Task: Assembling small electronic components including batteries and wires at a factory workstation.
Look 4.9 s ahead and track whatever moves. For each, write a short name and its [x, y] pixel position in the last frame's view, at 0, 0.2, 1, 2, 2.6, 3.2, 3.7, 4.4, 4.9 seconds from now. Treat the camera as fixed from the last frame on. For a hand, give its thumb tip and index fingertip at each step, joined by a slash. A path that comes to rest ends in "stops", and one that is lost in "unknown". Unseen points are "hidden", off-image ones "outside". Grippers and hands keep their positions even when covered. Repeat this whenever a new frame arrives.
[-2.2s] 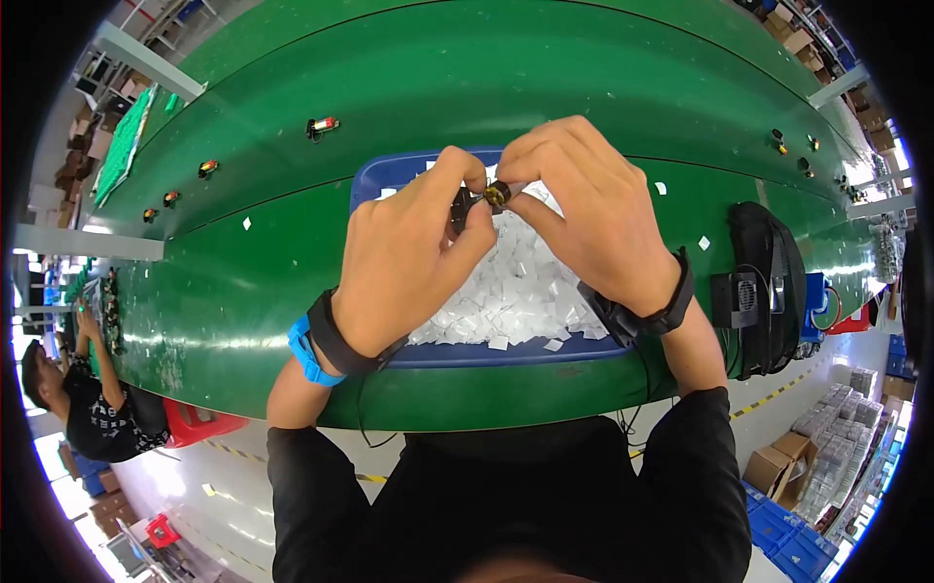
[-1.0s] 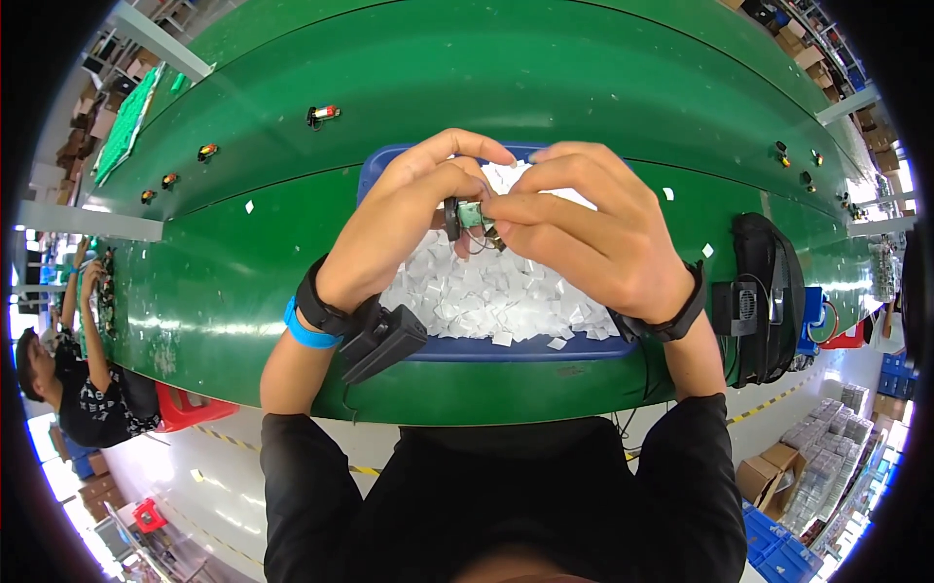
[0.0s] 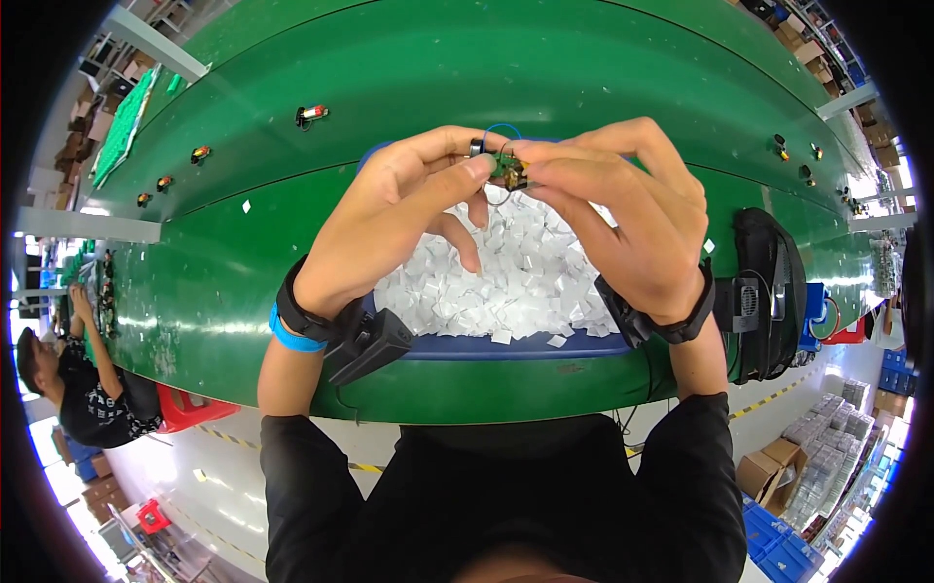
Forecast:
battery and circuit board assembly: [504, 166] [501, 171] [497, 157] [501, 183] [504, 189] [493, 208] [405, 57] [365, 84] [365, 84]
battery and circuit board assembly: [781, 147] [781, 147] [781, 147] [781, 147] [781, 147] [781, 147] [781, 147] [763, 146] [681, 58]
left hand: [489, 159]/[514, 153] [495, 186]/[519, 168] [495, 179]/[485, 116] [507, 205]/[504, 145] [500, 177]/[528, 178] [496, 200]/[518, 205] [428, 57]/[416, 69] [366, 74]/[380, 75] [444, 106]/[450, 99]
right hand: [546, 184]/[550, 164] [548, 187]/[547, 171] [545, 205]/[562, 160] [530, 204]/[541, 168] [529, 211]/[523, 159] [525, 231]/[519, 193] [545, 93]/[549, 53] [762, 143]/[773, 141] [687, 35]/[669, 42]

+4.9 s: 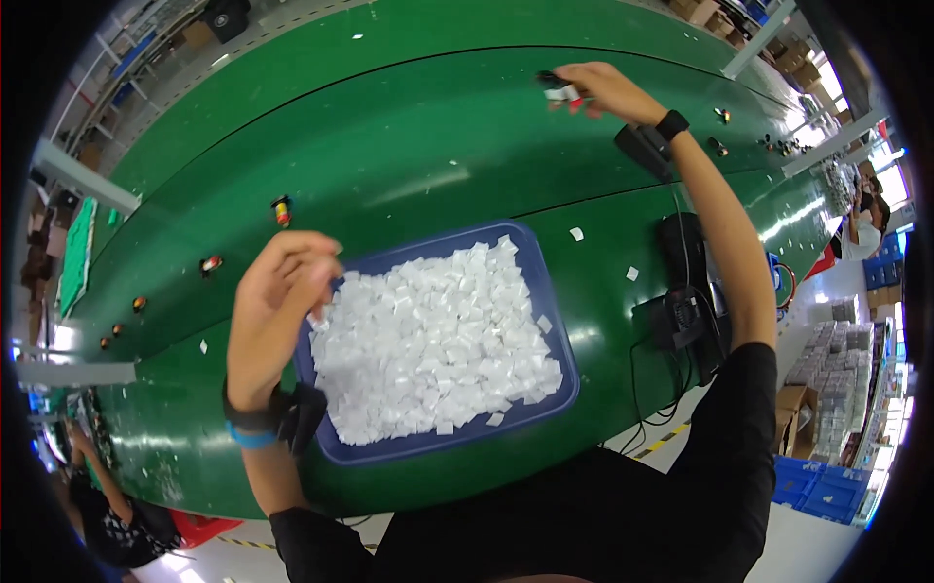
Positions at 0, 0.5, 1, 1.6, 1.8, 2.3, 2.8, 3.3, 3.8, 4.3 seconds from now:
battery and circuit board assembly: [563, 90] [356, 335] [410, 309] [386, 300] [394, 304] [392, 319] [392, 309] [380, 311] [403, 329] [390, 336]
left hand: [321, 263]/[328, 247] [352, 306]/[361, 252] [398, 341]/[389, 269] [412, 344]/[391, 304] [409, 337]/[394, 299] [406, 326]/[397, 288] [408, 328]/[398, 290] [394, 311]/[379, 275] [389, 320]/[379, 304] [360, 301]/[391, 308]
right hand: [562, 65]/[548, 77] [391, 305]/[367, 255] [429, 289]/[428, 238] [428, 298]/[435, 279] [428, 305]/[432, 287] [427, 291]/[433, 271] [426, 292]/[434, 277] [445, 308]/[442, 284] [434, 312]/[425, 291] [444, 325]/[434, 322]

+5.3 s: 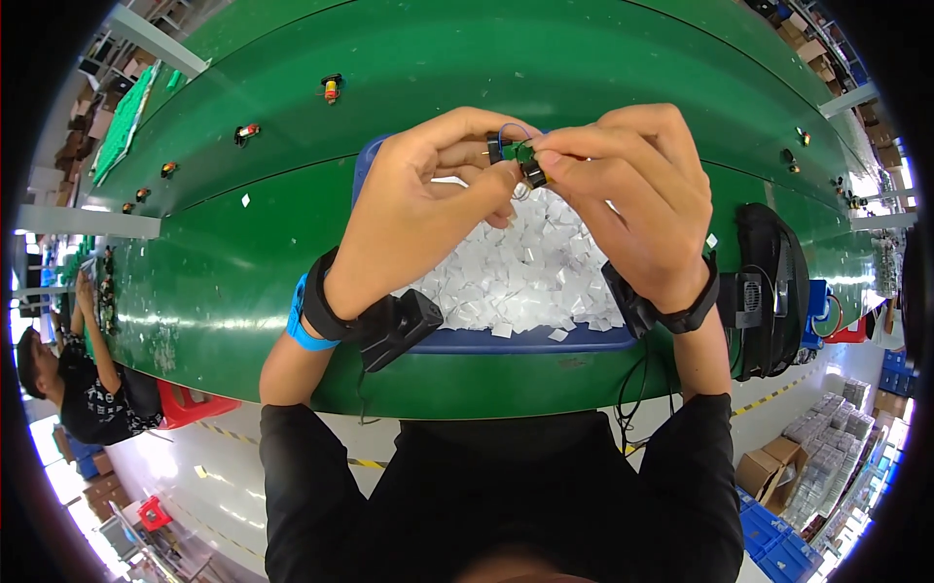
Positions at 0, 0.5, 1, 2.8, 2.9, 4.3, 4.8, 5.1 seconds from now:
battery and circuit board assembly: [520, 157] [536, 157] [546, 155] [539, 178] [539, 179] [538, 205] [541, 206] [539, 229]
left hand: [511, 178]/[528, 147] [530, 190]/[540, 135] [536, 189]/[540, 129] [516, 215]/[515, 133] [517, 214]/[515, 132] [522, 221]/[541, 183] [541, 228]/[535, 197] [545, 257]/[529, 229]
right hand: [559, 169]/[565, 163] [572, 164]/[582, 149] [567, 171]/[578, 136] [561, 219]/[574, 168] [561, 220]/[573, 169] [550, 235]/[562, 185] [571, 241]/[575, 183] [556, 227]/[563, 211]

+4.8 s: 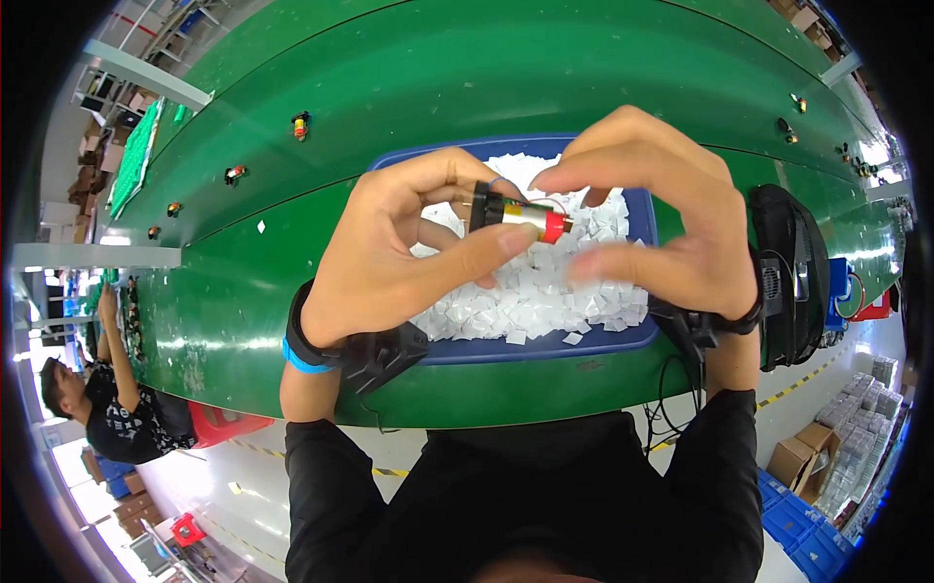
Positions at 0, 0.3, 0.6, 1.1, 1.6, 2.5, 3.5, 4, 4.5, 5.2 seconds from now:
battery and circuit board assembly: [518, 217] [524, 241] [521, 232] [513, 200] [496, 219] [387, 203] [378, 84] stops
battery and circuit board assembly: [787, 130] [787, 130] [787, 130] [787, 130] [787, 130] [787, 130] [772, 103] [767, 93] [510, 158] [534, 182]
left hand: [525, 238]/[519, 206] [537, 265]/[520, 238] [537, 252]/[526, 222] [499, 191]/[533, 194] [478, 201]/[511, 207] [460, 210]/[459, 202] [340, 70]/[353, 64] [384, 133]/[395, 128] [484, 167]/[480, 121] [519, 209]/[513, 172]
right hand: [557, 248]/[549, 190] [545, 234]/[549, 218] [541, 222]/[547, 199] [539, 237]/[540, 179] [520, 240]/[532, 195] [506, 232]/[514, 202] [750, 84]/[752, 84] [760, 104]/[764, 100] [506, 128]/[509, 168] [540, 134]/[548, 115]

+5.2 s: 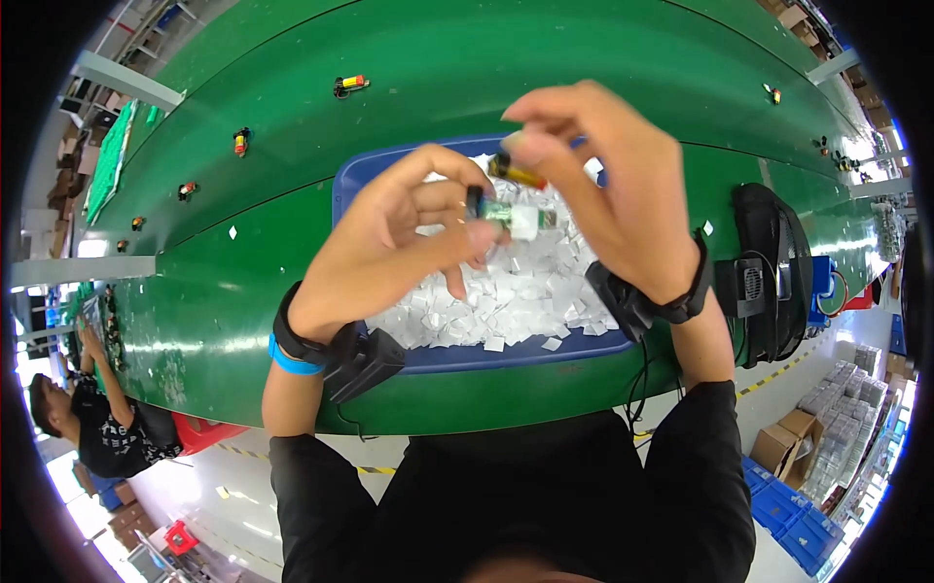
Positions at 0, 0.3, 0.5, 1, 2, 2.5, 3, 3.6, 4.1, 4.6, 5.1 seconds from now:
battery and circuit board assembly: [511, 197] [469, 165] [468, 170] [469, 168] [458, 216] [453, 200] [460, 204] [465, 198] [475, 174] stops
left hand: [496, 230]/[489, 188] [455, 184]/[456, 168] [458, 185]/[453, 172] [458, 196]/[457, 167] [432, 187]/[460, 188] [443, 176]/[474, 170] [462, 209]/[472, 171] [469, 213]/[474, 167] [452, 188]/[441, 130] [463, 203]/[448, 140] [472, 205]/[456, 138]
right hand: [520, 148]/[529, 128] [521, 210]/[524, 188] [521, 205]/[529, 189] [534, 153]/[542, 137] [495, 218]/[483, 185] [508, 208]/[493, 189] [509, 211]/[503, 193] [519, 204]/[508, 171] [507, 196]/[505, 139] [523, 162]/[497, 140] [504, 172]/[495, 152]

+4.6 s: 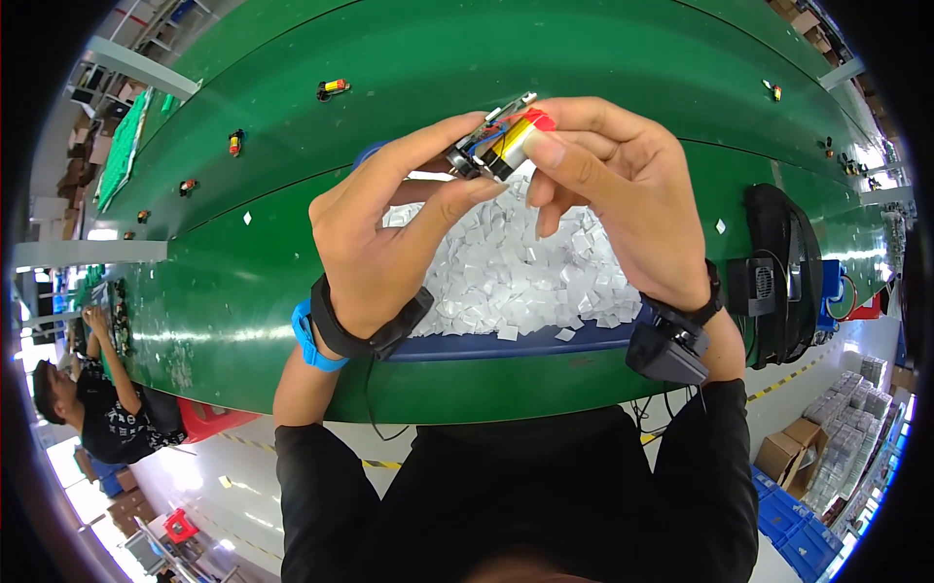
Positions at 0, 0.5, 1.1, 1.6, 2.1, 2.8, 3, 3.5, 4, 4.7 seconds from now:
battery and circuit board assembly: [499, 143] [494, 144] [493, 180] [495, 165] [489, 150] [490, 222] [489, 235] [489, 219] [461, 215] [460, 158]
left hand: [481, 182]/[469, 119] [490, 185]/[476, 118] [483, 205]/[475, 136] [493, 200]/[480, 128] [480, 182]/[495, 138] [504, 238]/[507, 218] [499, 245]/[506, 225] [493, 227]/[500, 221] [453, 195]/[464, 207] [452, 149]/[459, 147]
right hand: [542, 140]/[516, 121] [522, 151]/[513, 134] [517, 212]/[540, 155] [520, 183]/[516, 149] [528, 183]/[534, 130] [517, 255]/[481, 200] [514, 266]/[480, 211] [515, 257]/[478, 198] [494, 248]/[483, 196] [500, 183]/[509, 146]

